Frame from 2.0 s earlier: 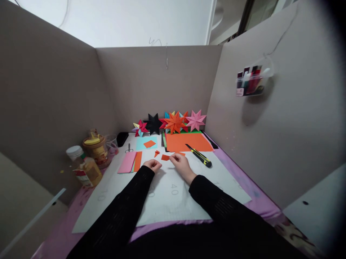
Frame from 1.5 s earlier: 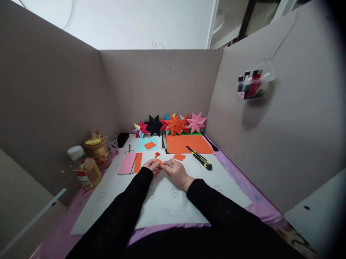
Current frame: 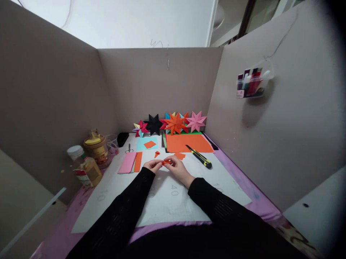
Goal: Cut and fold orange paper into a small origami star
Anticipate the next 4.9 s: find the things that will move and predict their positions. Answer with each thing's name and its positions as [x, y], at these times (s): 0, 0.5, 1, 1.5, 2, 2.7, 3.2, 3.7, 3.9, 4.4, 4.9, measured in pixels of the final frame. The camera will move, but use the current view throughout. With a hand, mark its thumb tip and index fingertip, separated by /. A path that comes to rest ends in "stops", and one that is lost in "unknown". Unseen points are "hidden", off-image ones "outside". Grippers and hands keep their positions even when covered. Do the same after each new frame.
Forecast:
right hand: [166, 164]/[165, 161] [166, 164]/[166, 163] [167, 162]/[167, 163] [167, 161]/[168, 163] [168, 161]/[169, 163] [168, 161]/[172, 158] [169, 160]/[170, 157] stops

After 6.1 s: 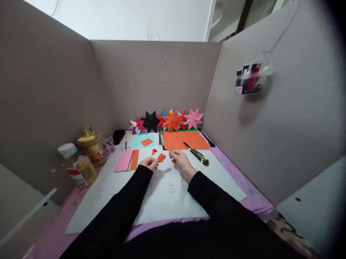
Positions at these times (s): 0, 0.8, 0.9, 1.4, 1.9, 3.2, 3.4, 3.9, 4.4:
right hand: [169, 153]/[169, 156] [165, 158]/[166, 161] [164, 159]/[166, 161] [162, 163]/[162, 162] [163, 162]/[163, 155] [164, 158]/[164, 161] [163, 162]/[163, 161] [163, 160]/[163, 160] [164, 159]/[163, 156]

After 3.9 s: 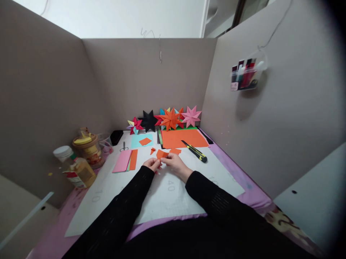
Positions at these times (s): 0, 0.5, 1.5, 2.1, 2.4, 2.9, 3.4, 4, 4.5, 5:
left hand: [162, 159]/[160, 163] [160, 159]/[156, 161] [159, 158]/[157, 159] [160, 161]/[158, 158] [160, 160]/[158, 159] [161, 159]/[159, 159] [160, 158]/[158, 158] [160, 159]/[159, 158] [158, 159]/[158, 158] [157, 158]/[155, 157]

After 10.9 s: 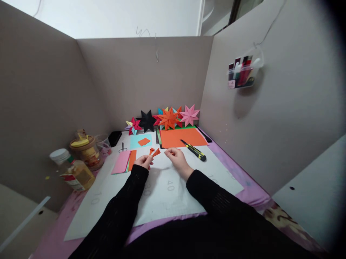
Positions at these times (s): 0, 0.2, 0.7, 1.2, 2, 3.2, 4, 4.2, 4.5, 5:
small orange paper square: [156, 153] [158, 154] [158, 156] [159, 155] [162, 155] [152, 169] stops
left hand: [152, 155]/[152, 158] [156, 156]/[157, 160] [162, 162]/[161, 166] [161, 161]/[159, 162] [163, 165]/[160, 163] [151, 168]/[150, 165] [151, 168]/[150, 169] stops
right hand: [167, 151]/[166, 153] [160, 156]/[159, 154] [159, 161]/[161, 158] [161, 159]/[164, 159] [162, 157]/[167, 160] [162, 173]/[154, 173] [158, 174]/[152, 175] [159, 174]/[152, 174] [158, 176]/[151, 177] [157, 176]/[151, 177]

